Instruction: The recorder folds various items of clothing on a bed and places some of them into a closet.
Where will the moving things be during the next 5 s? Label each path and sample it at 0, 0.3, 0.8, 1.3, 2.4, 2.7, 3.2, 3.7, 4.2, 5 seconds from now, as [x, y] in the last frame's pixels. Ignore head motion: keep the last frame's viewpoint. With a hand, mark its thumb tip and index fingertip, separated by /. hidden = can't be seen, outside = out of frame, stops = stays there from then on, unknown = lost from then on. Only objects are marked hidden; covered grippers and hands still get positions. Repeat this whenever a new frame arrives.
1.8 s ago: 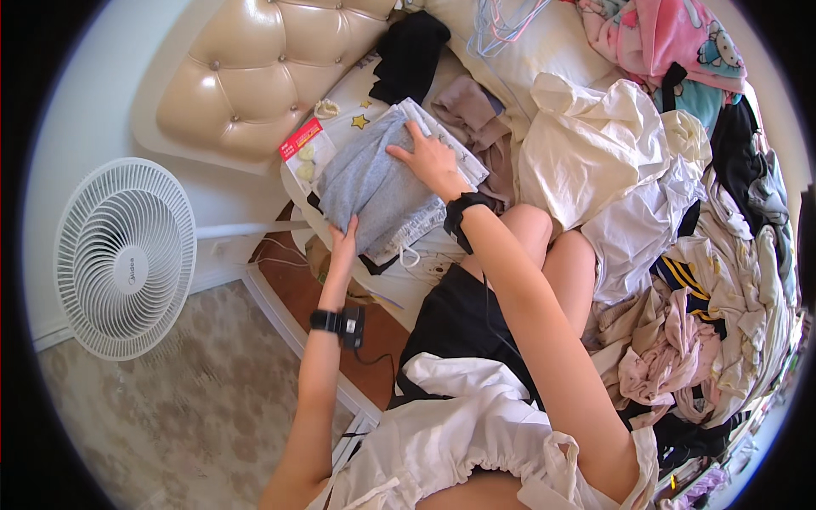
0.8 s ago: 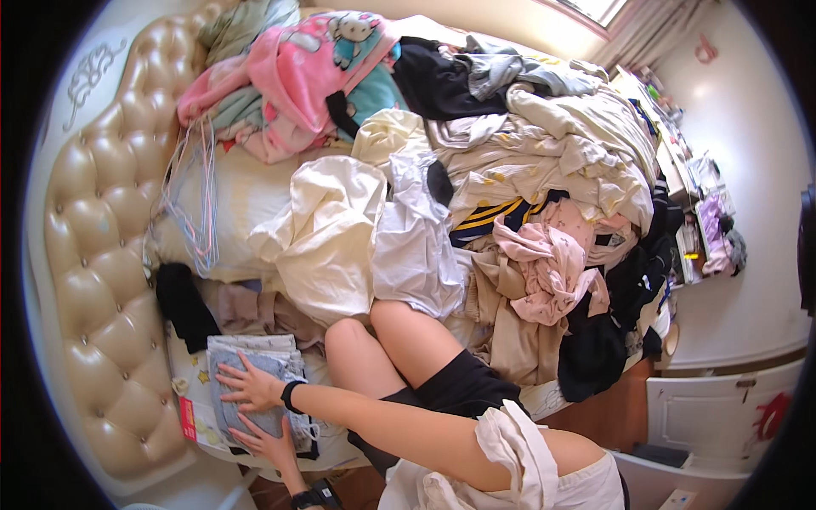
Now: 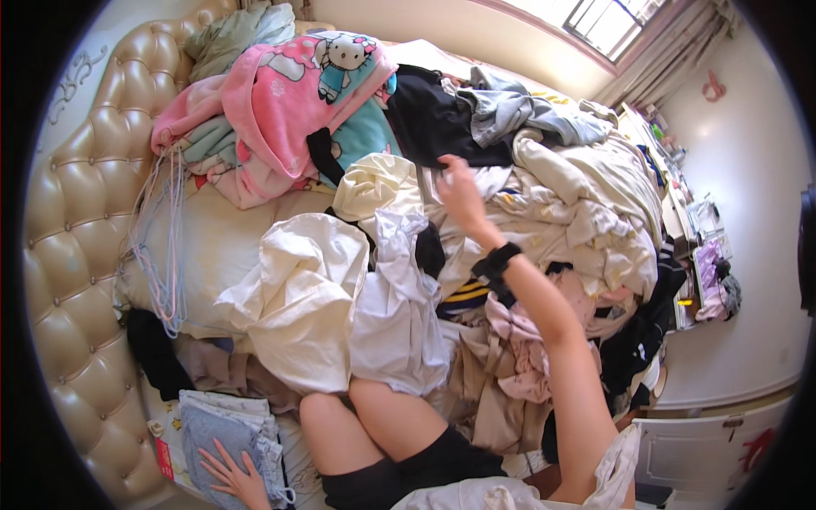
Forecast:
gray sweatpants: [516, 111] [516, 111] [515, 126] [526, 378] [478, 506] [451, 500] [407, 469] [367, 506] [361, 477] [304, 420]
left hand: [239, 458]/[212, 445] [248, 469]/[217, 457] [247, 447]/[218, 433] [439, 427]/[440, 391] outside/[395, 490] outside/[420, 507] outside outside outside/[279, 503] outside
right hand: [444, 180]/[445, 160] [495, 146]/[485, 122] [483, 180]/[496, 177] [506, 499]/[516, 472] outside [458, 461]/[457, 448] [467, 288]/[472, 286] [591, 220]/[592, 229] [612, 146]/[597, 141] [427, 237]/[432, 238]

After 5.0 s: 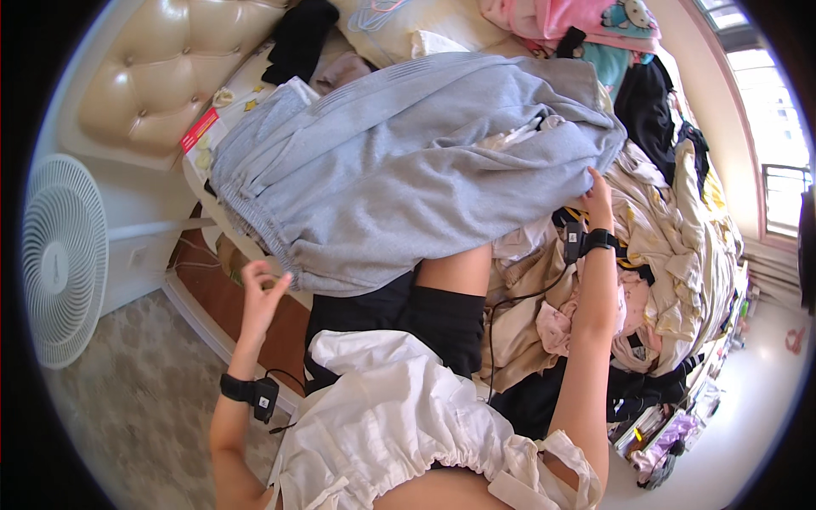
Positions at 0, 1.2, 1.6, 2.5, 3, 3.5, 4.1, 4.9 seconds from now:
gray sweatpants: [408, 172] [436, 217] [434, 191] [473, 175] [526, 226] [513, 237] [501, 234] [505, 254]
left hand: [287, 277]/[266, 259] [302, 227]/[276, 204] [318, 215]/[296, 190] [252, 229]/[265, 189] [318, 345]/[342, 322] [321, 340]/[328, 317] [294, 288]/[303, 286] [326, 303]/[324, 282]
right hand: [589, 167]/[587, 173] [645, 246]/[657, 251] [611, 116]/[614, 108] [684, 129]/[685, 126] [680, 204]/[682, 200] [640, 207]/[647, 201] [659, 207]/[668, 200] [705, 254]/[698, 254]

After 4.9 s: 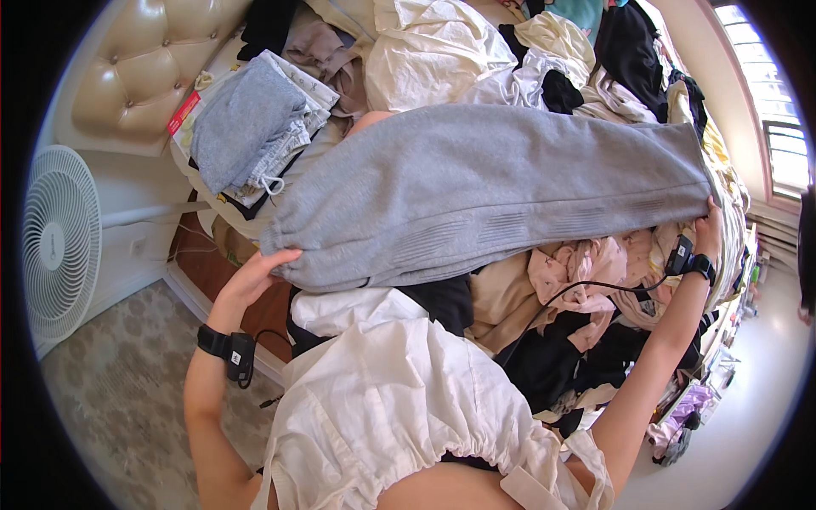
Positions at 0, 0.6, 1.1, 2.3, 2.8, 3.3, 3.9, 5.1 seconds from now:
gray sweatpants: [478, 191] [498, 189] [476, 221] [389, 188] [395, 182] [375, 179] [484, 24] [387, 197]
left hand: [292, 255]/[295, 239] [254, 150]/[265, 127] [282, 181]/[295, 162] [263, 166]/[278, 156] [278, 167]/[290, 172] [264, 145]/[280, 145] unknown
right hand: [707, 192]/[700, 194] [693, 314]/[693, 303] [663, 326]/[660, 317] [260, 205]/[267, 170] [304, 203]/[309, 167] [457, 212]/[483, 181] [535, 209]/[592, 165] [481, 176]/[465, 172]

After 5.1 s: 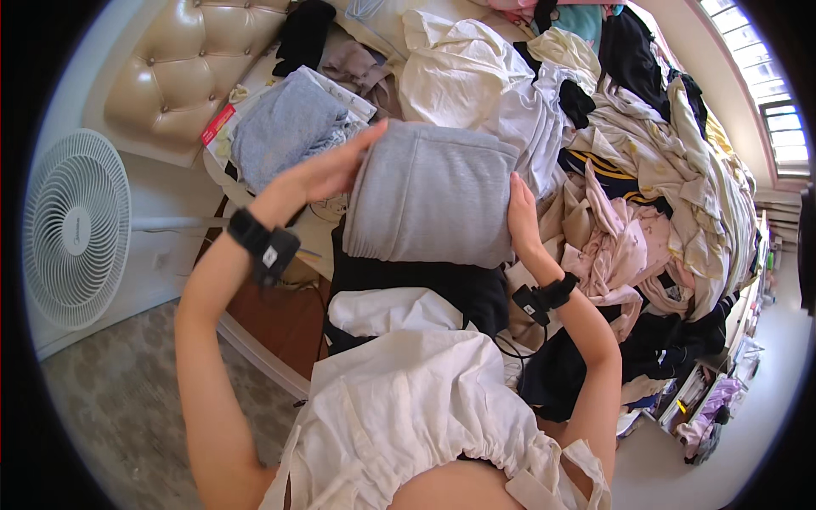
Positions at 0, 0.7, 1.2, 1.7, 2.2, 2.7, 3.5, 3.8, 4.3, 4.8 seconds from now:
gray sweatpants: [433, 194] [423, 178] [422, 180] [495, 123] [503, 180] [494, 161] [271, 249] [179, 366] [159, 415] [171, 441]
floral sliding closet door: hidden hidden hidden hidden hidden [189, 444] [189, 444] [189, 444] outside hidden
left hand: [390, 132]/[402, 148] [374, 152]/[360, 143] [375, 149]/[382, 158] [486, 191]/[482, 153] [495, 263]/[517, 250] [452, 241]/[455, 226] [263, 471]/[259, 465] outside unknown
right hand: [516, 174]/[499, 174] [479, 131]/[487, 132] [468, 138]/[486, 137] [601, 132]/[528, 133] [548, 186]/[530, 186] [532, 153]/[516, 153] [253, 233]/[268, 197] [140, 368]/[153, 317] [123, 415]/[127, 368] [154, 446]/[148, 400]

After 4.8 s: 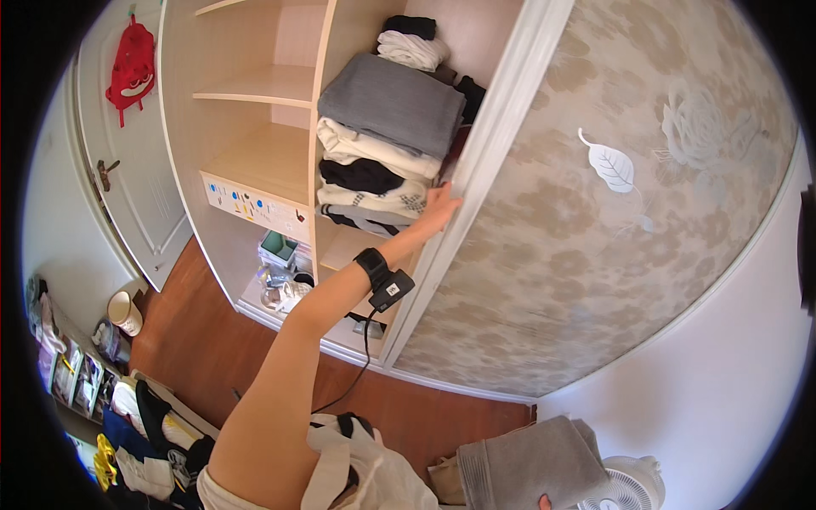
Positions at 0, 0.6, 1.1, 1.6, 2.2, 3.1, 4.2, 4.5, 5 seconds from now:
gray sweatpants: [532, 468] [443, 184] [455, 17] [504, 35] [483, 86] [495, 95] hidden hidden hidden
floral sliding closet door: [599, 217] [649, 128] stops
left hand: [462, 198]/[448, 185] [363, 179]/[365, 152] [329, 125]/[345, 100] [329, 136]/[343, 116] [318, 149]/[333, 129] [320, 142]/[334, 125] [332, 124]/[344, 107] [383, 211]/[396, 210] [466, 489]/[469, 497]
right hand: [540, 497]/[544, 490] [481, 215]/[490, 212] outside [507, 24]/[527, 14] [492, 108]/[489, 95] [476, 113]/[480, 108] [380, 63]/[387, 58] [282, 268]/[297, 245] outside/[208, 504]

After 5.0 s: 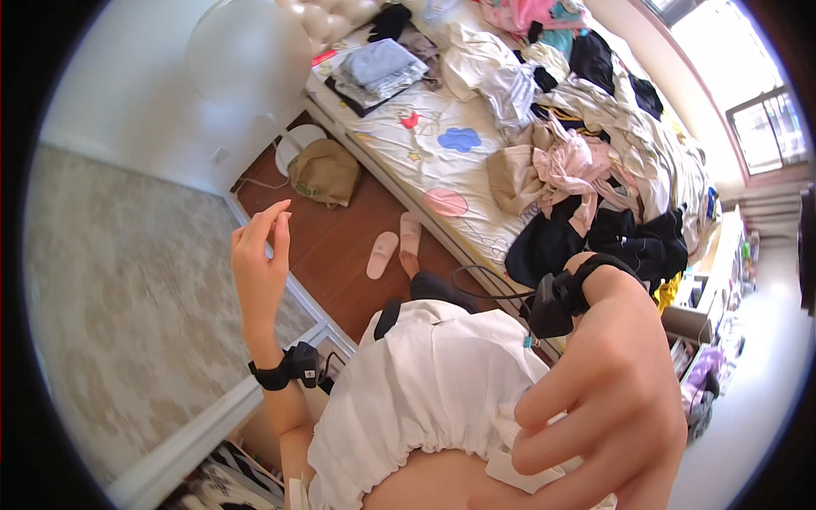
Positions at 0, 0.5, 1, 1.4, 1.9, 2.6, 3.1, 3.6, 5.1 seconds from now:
black pants with small patches: [592, 60] [592, 60] [592, 60] [592, 60] [592, 60] [589, 66] [593, 83] [597, 82] [467, 112]
beige garment: [627, 108] [627, 108] [627, 108] [627, 108] [627, 108] [627, 108] [627, 108] [627, 108] [565, 134]
left hand: [283, 225]/[288, 211] [358, 118]/[362, 120] [440, 75]/[440, 79] [478, 59]/[477, 65] [493, 57]/[489, 61] [495, 97]/[468, 83] [495, 109]/[465, 102] [498, 105]/[475, 96] [410, 111]/[417, 107]
right hand: [568, 494]/outside [524, 137]/[521, 141] [587, 213]/[585, 215] [627, 144]/[629, 144] [598, 112]/[607, 111] [595, 113]/[599, 113] [592, 131]/[598, 132] [601, 127]/[601, 129] [574, 158]/[573, 150]

